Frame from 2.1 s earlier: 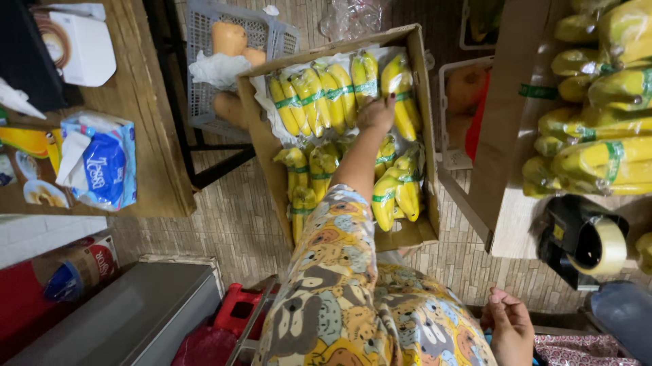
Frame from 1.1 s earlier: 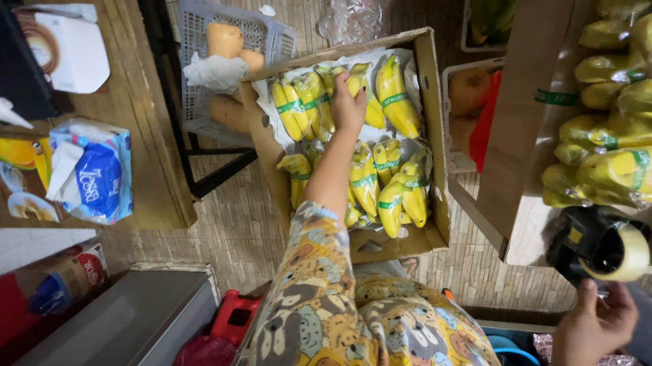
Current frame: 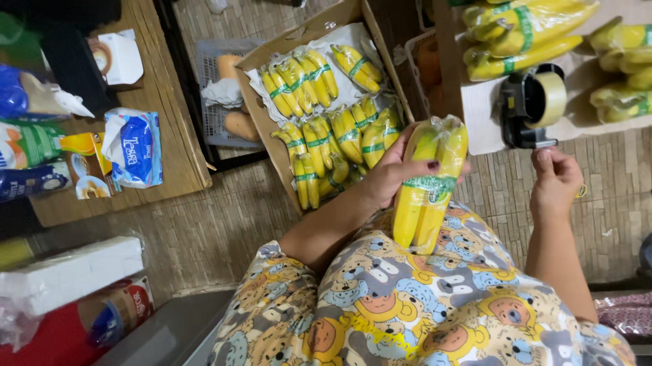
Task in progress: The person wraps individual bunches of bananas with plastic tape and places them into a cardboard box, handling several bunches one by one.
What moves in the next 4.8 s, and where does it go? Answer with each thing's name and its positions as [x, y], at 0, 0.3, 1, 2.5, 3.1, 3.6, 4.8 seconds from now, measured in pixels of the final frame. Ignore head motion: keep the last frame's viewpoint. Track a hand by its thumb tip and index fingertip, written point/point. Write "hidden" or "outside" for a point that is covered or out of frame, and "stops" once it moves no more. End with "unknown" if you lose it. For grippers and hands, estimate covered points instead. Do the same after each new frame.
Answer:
wrapped banana bunch with green band: [430, 184] [460, 210] [474, 235] [467, 205] [464, 177] [467, 173] [462, 145]
left hand: [434, 172]/[439, 130] [482, 202]/[485, 153] [502, 225]/[501, 176] [472, 208]/[467, 161] [466, 172]/[497, 155] [478, 178]/[461, 140] [468, 150]/[464, 114]
right hand: [544, 150]/[546, 157] [582, 168]/[583, 163] [526, 200]/[540, 184] [546, 133]/[547, 140] [548, 154]/[553, 158] [512, 257]/[572, 174] [481, 161]/[477, 182]

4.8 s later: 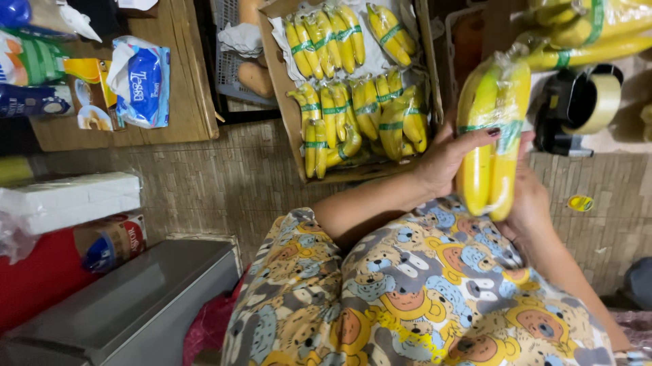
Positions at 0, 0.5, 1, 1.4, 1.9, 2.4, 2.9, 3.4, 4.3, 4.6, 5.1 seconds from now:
wrapped banana bunch with green band: [492, 132] [397, 36] [387, 37] stops
wrapped banana bunch with green band: [345, 36] [345, 36] [344, 20] [345, 28] [349, 34] [356, 27] [363, 37] [346, 37] [510, 175] [510, 189] [526, 207]
left hand: [499, 138]/[503, 98] [397, 28]/[379, 20] [347, 13]/[325, 16] [359, 14]/[329, 6] [349, 45]/[331, 37] [361, 27]/[342, 28] [368, 35]/[349, 34] [348, 44]/[341, 30] [532, 204]/[522, 138] [551, 219]/[527, 137] [559, 264]/[541, 170]
right hand: [506, 153]/[495, 175] [498, 165]/[491, 164] [517, 181]/[516, 184] [551, 198]/[562, 203] [596, 159]/[595, 163] [598, 163]/[593, 165] [613, 169]/[613, 175] [577, 165]/[578, 166] [648, 213]/outside outside [620, 214]/[638, 186]

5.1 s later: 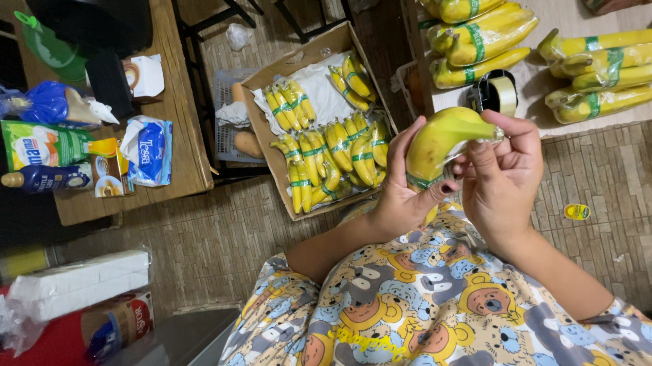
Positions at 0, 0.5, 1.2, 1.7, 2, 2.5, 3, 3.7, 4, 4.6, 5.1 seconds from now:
wrapped banana bunch with green band: [432, 163] [428, 173] [438, 181] [437, 180] [420, 170] [422, 173] [427, 174] [433, 178] [433, 182] [462, 209] [416, 162]
left hand: [448, 187]/[418, 123] [438, 177]/[423, 128] [430, 174]/[436, 144] [440, 177]/[435, 142] [398, 152]/[431, 147] [407, 154]/[421, 140] [415, 155]/[426, 140] [438, 175]/[426, 137] [439, 185]/[437, 140] [453, 200]/[460, 171] [415, 171]/[438, 141]
right hand: [479, 140]/[491, 121] [461, 145]/[483, 120] [468, 177]/[490, 134] [479, 122]/[488, 138] [542, 120]/[538, 120] [509, 133]/[510, 141] [512, 150]/[516, 152] [477, 132]/[587, 76] [483, 154]/[496, 131] [514, 148]/[502, 159] [516, 130]/[517, 130]

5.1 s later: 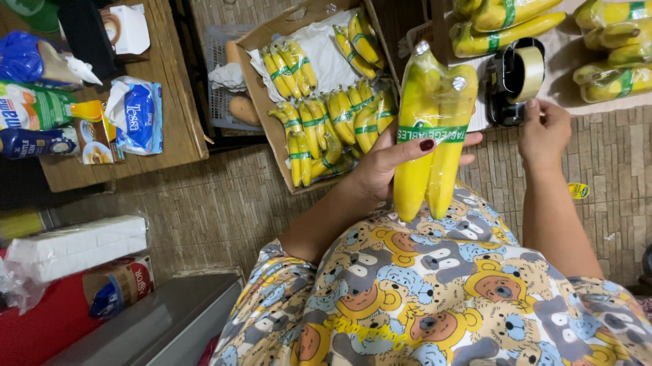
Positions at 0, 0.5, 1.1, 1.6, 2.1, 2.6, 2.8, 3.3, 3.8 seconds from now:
wrapped banana bunch with green band: [432, 134] [419, 127] [417, 124] [423, 130] [423, 143] [410, 141] [410, 148] [403, 147] [400, 145]
left hand: [431, 144]/[457, 111] [419, 133]/[442, 104] [414, 127]/[444, 95] [413, 133]/[431, 101] [395, 136]/[424, 107] [405, 140]/[427, 83] [389, 135]/[443, 90] [381, 135]/[431, 91] [378, 131]/[431, 90]
right hand: [533, 100]/[534, 100] [528, 96]/[520, 106] [517, 123]/[514, 127] [467, 157]/[541, 76] [456, 141]/[444, 124] [497, 143]/[486, 152] [522, 108]/[552, 105] [522, 99]/[525, 112] [515, 122]/[517, 128]

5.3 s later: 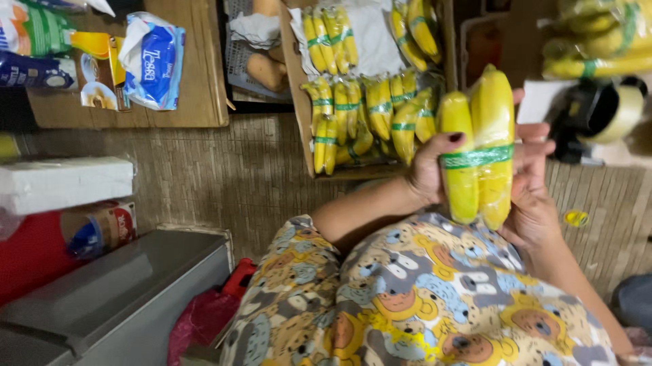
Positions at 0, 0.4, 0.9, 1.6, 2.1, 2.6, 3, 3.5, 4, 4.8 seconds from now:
wrapped banana bunch with green band: [478, 154] [402, 39] [387, 31] [380, 34] stops
wrapped banana bunch with green band: [339, 38] [339, 38] [339, 38] [343, 38] [346, 7] [459, 147] [504, 211] [517, 234] [513, 238] [492, 228]
left hand: [462, 140]/[514, 110] [406, 15]/[379, 30] [398, 19]/[360, 17] [339, 30]/[336, 9] [325, 15]/outside [488, 101]/[521, 47] [547, 172]/[573, 155] [566, 198]/[590, 179] [574, 208]/[581, 190] [531, 186]/[538, 171]
right hand: [518, 184]/[526, 130] [501, 166]/[507, 147] [492, 177]/[497, 164] [482, 173]/[483, 163] [457, 140]/[469, 113] [471, 162]/[451, 144] [563, 190]/[594, 181] [577, 200]/[588, 194] [561, 206]/[564, 199] [592, 148]/[590, 170]

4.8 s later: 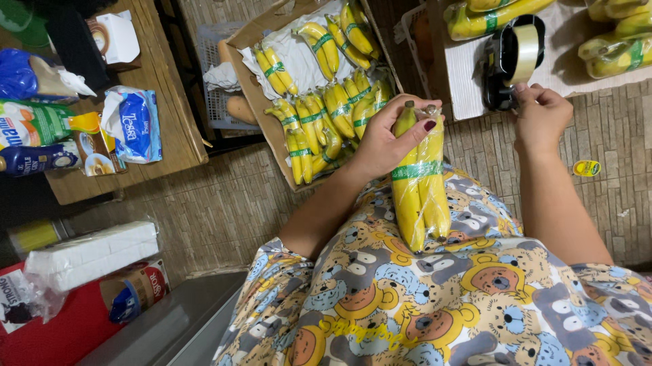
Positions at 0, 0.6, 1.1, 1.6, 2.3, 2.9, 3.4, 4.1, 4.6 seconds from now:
wrapped banana bunch with green band: [419, 174] [424, 167] [428, 167] [428, 174] [431, 177] [431, 167] stops
left hand: [430, 124]/[432, 109] [440, 116]/[448, 98] [449, 118]/[455, 100] [447, 143]/[464, 103] [447, 127]/[470, 83] [437, 123]/[411, 53] [443, 142]/[438, 102] [447, 144]/[442, 103] [447, 151]/[442, 104]
right hand: [518, 82]/[523, 102] [518, 110]/[520, 116] [495, 127]/[572, 73] [450, 118]/[471, 99] [466, 107]/[469, 77] [452, 113]/[452, 98] [528, 90]/[526, 89] [518, 115]/[522, 119] [531, 130]/[530, 125]

